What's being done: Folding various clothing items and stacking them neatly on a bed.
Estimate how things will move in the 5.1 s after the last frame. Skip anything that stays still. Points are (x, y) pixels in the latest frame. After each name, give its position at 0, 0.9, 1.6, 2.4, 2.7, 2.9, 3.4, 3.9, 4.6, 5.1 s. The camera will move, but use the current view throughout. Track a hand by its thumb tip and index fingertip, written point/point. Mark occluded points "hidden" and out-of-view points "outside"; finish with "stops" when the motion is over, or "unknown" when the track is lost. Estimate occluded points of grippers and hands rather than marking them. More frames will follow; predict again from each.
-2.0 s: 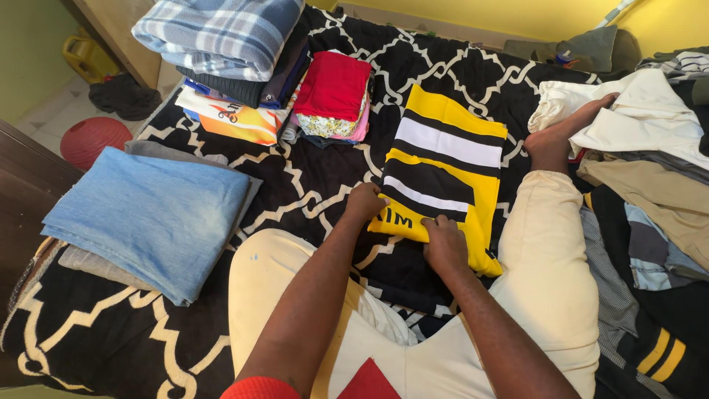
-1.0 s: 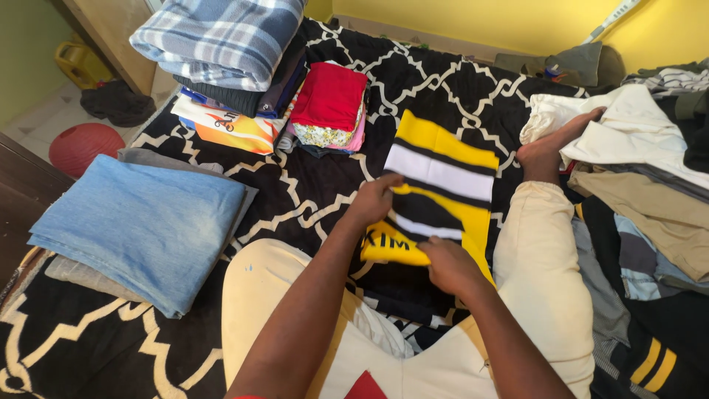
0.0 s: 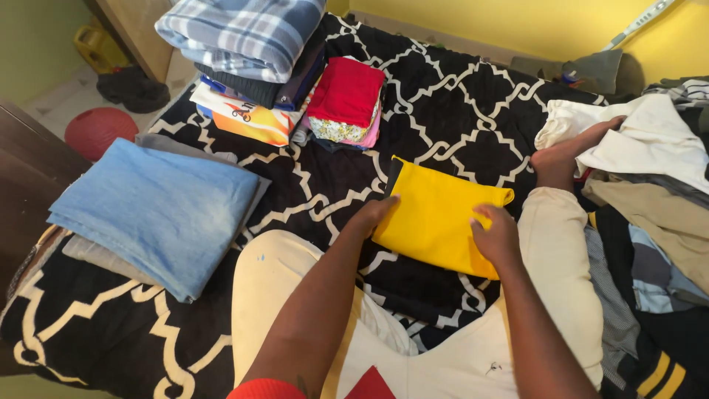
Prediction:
yellow sweater with black and white stripes: (441, 216) (443, 217) (444, 218) (447, 221) (448, 223) (450, 226) (450, 231) (452, 226) (437, 235) (374, 79)
left hand: (398, 196)/(389, 205) (399, 192)/(388, 184) (395, 189)/(388, 190) (393, 192)/(387, 195) (403, 199)/(384, 194) (413, 207)/(405, 209) (411, 214)/(410, 215) (394, 176)/(412, 189) (412, 211)/(422, 204) (343, 27)/(339, 26)
right hand: (473, 222)/(477, 211) (480, 229)/(494, 226) (476, 218)/(484, 222) (478, 230)/(493, 231) (488, 227)/(521, 228) (482, 230)/(495, 235) (487, 236)/(493, 226) (494, 227)/(496, 202) (473, 233)/(469, 222) (440, 239)/(433, 239)

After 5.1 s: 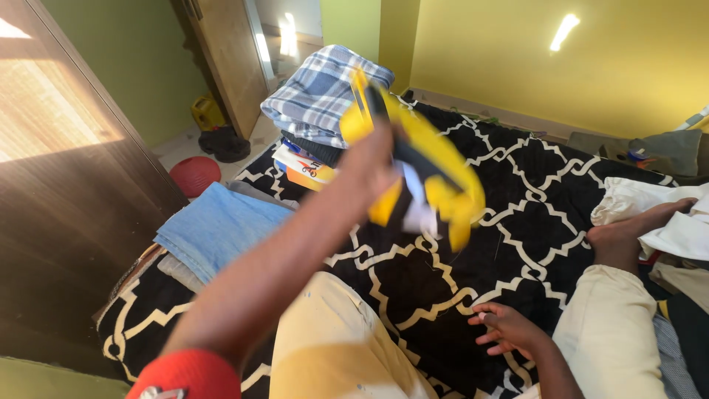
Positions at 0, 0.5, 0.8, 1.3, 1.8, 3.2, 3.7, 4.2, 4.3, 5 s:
yellow sweater with black and white stripes: (419, 166) (332, 54) (329, 78) (329, 76) (372, 3) (452, 307) (449, 306) (455, 295) (457, 292) (449, 292)
left hand: (397, 131)/(394, 127) (311, 69)/(311, 62) (308, 89)/(309, 82) (311, 89)/(310, 77) outside (399, 280)/(410, 271) (401, 277)/(407, 271) (401, 273)/(410, 263) stops
right hand: (479, 311)/(472, 311) (481, 315)/(474, 316) (484, 317)/(476, 317) (484, 320)/(475, 320) (479, 320)/(471, 319) (497, 296)/(488, 285) (495, 295)/(489, 284) (505, 287)/(500, 273) (507, 286)/(503, 271) (501, 289)/(491, 284)

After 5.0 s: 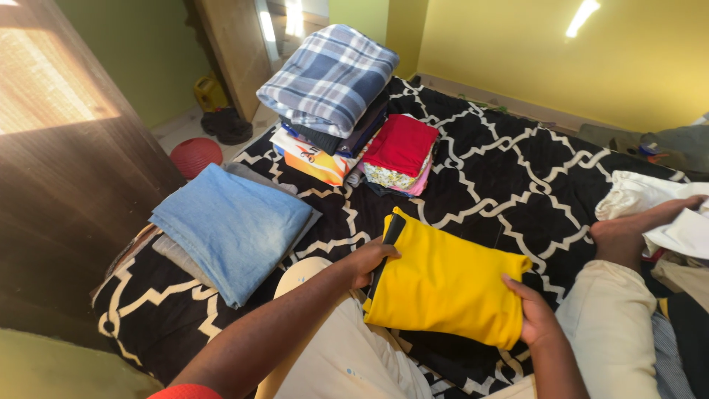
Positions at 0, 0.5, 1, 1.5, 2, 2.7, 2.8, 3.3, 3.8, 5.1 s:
yellow sweater with black and white stripes: (449, 279) (438, 290) (444, 274) (442, 282) (444, 282) (443, 281) (442, 282) (443, 281) (399, 227) (527, 268)
blue plaid fleece: (329, 78) (329, 78) (329, 78) (331, 76) (336, 75) (337, 65) (336, 65) (467, 79) (456, 284) (448, 282)
left hand: (401, 253)/(409, 245) (399, 257)/(405, 251) (380, 222)/(373, 209) (316, 89)/(320, 118) (328, 87)/(326, 110) (330, 69)/(323, 84) (330, 66)/(326, 77) (395, 73)/(413, 77) (419, 265)/(411, 261) (420, 239)/(413, 243)
right hand: (502, 278)/(491, 273) (474, 289)/(469, 280) (482, 286)/(485, 274) (479, 289)/(484, 280) (481, 289)/(487, 280) (481, 289)/(490, 283) (481, 288)/(490, 282) (474, 285)/(484, 277) (492, 277)/(487, 280) (488, 284)/(484, 283)

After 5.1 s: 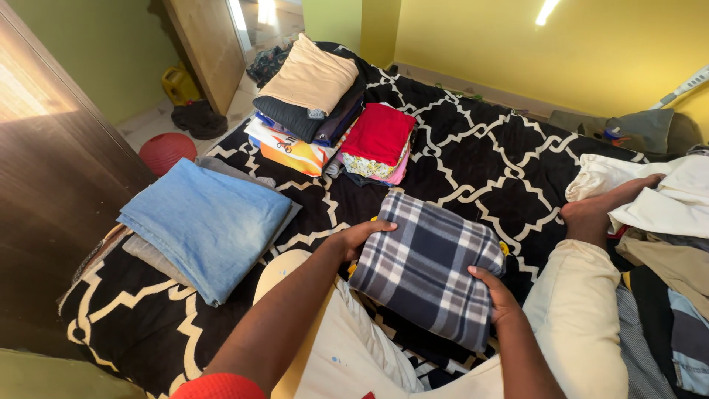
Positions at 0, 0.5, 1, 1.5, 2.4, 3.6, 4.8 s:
yellow sweater with black and white stripes: (504, 249) (502, 253) (503, 250) (500, 250) (504, 252) (506, 253) (418, 256)
blue plaid fleece: (429, 268) (431, 271) (430, 269) (427, 269) (432, 272) (437, 271) (456, 197)
stack of small clothes with red top: (378, 142) (378, 142) (383, 134) (383, 135) (380, 133) (116, 275) (135, 288)
left hand: (400, 226)/(394, 232) (382, 170)/(368, 183) (378, 147)/(358, 178) (382, 154)/(375, 156) (370, 154)/(370, 148) (114, 306)/(122, 288) (140, 309)/(138, 296)
right hand: (467, 267)/(464, 267) (460, 269)/(465, 271) (460, 264)/(465, 270) (456, 265)/(462, 268) (457, 270)/(462, 272) (457, 274)/(471, 275) (484, 198)/(480, 198)

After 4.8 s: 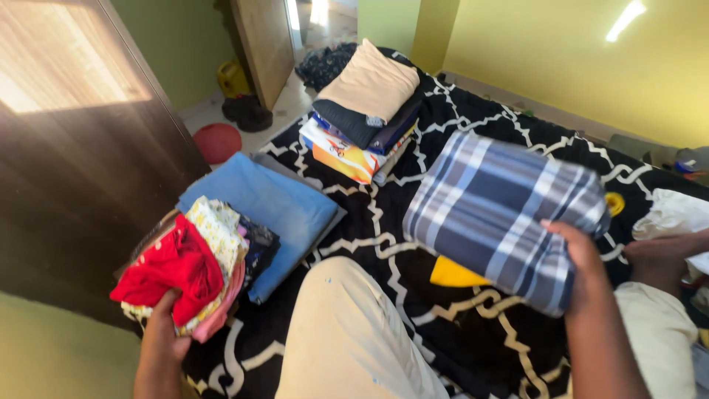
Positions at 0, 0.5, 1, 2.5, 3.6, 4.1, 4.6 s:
yellow sweater with black and white stripes: (456, 274) (421, 183) (411, 196) stops
blue plaid fleece: (506, 218) (478, 144) (460, 175) (459, 181) stops
folded blue jeans stacked on grey trousers: (271, 216) (271, 216) (271, 216) (275, 207) (316, 203) (320, 197) (320, 197)
right hand: (543, 224)/(536, 222) (505, 169)/(502, 166) (501, 173)/(533, 178) (303, 199)/(303, 196) (362, 204)/(356, 210) (364, 217)/(364, 221) (364, 222)/(367, 222)

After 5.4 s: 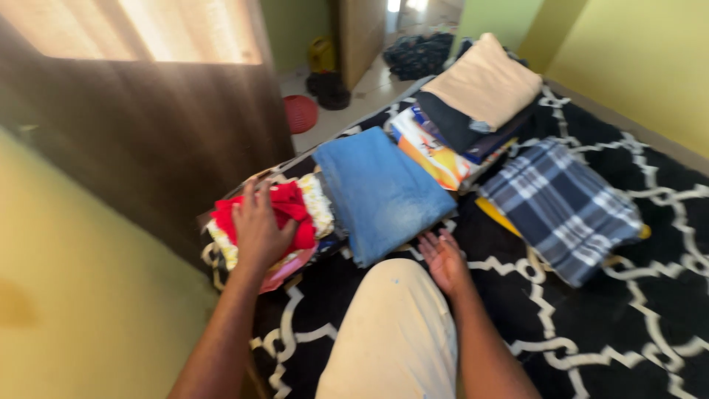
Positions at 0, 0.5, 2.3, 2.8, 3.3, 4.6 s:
left hand: (295, 225)/(270, 184) (287, 175)/(279, 176) outside outside outside outside
right hand: (441, 237)/(442, 232) (446, 249)/(443, 239) outside outside outside outside

